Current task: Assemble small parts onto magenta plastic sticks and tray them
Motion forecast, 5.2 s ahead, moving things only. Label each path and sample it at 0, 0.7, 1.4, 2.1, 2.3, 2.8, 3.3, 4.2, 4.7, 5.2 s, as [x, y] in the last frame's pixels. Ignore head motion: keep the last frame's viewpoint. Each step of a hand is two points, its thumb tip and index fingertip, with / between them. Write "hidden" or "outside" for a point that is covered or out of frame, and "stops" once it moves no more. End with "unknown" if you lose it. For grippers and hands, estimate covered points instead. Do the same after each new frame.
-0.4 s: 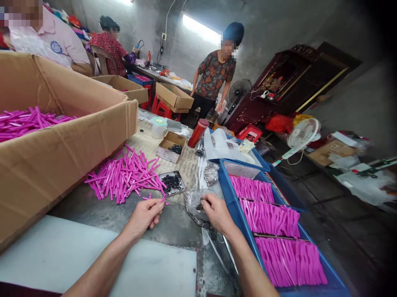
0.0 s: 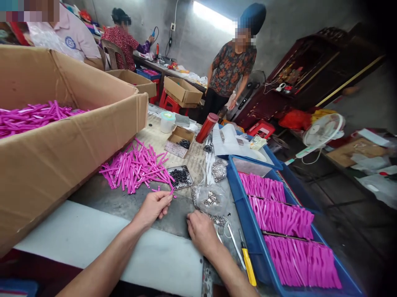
magenta plastic stick: [166, 196] [167, 195] [167, 196] [166, 196] [166, 197] [177, 202] [187, 212] [196, 218] stops
left hand: [174, 195]/[172, 203] [175, 196]/[171, 204] [174, 196]/[172, 203] [172, 196]/[174, 198] [170, 198]/[173, 193] [178, 206]/[183, 197] [189, 217]/[193, 205] [197, 226]/[204, 216] stops
right hand: [191, 220]/[187, 222] [191, 222]/[186, 223] [192, 219]/[187, 222] [192, 219]/[187, 221] [192, 218]/[187, 220] [195, 213]/[194, 215] [202, 214]/[201, 215] [204, 216]/[202, 218] [202, 217]/[198, 218] [202, 217]/[198, 220]

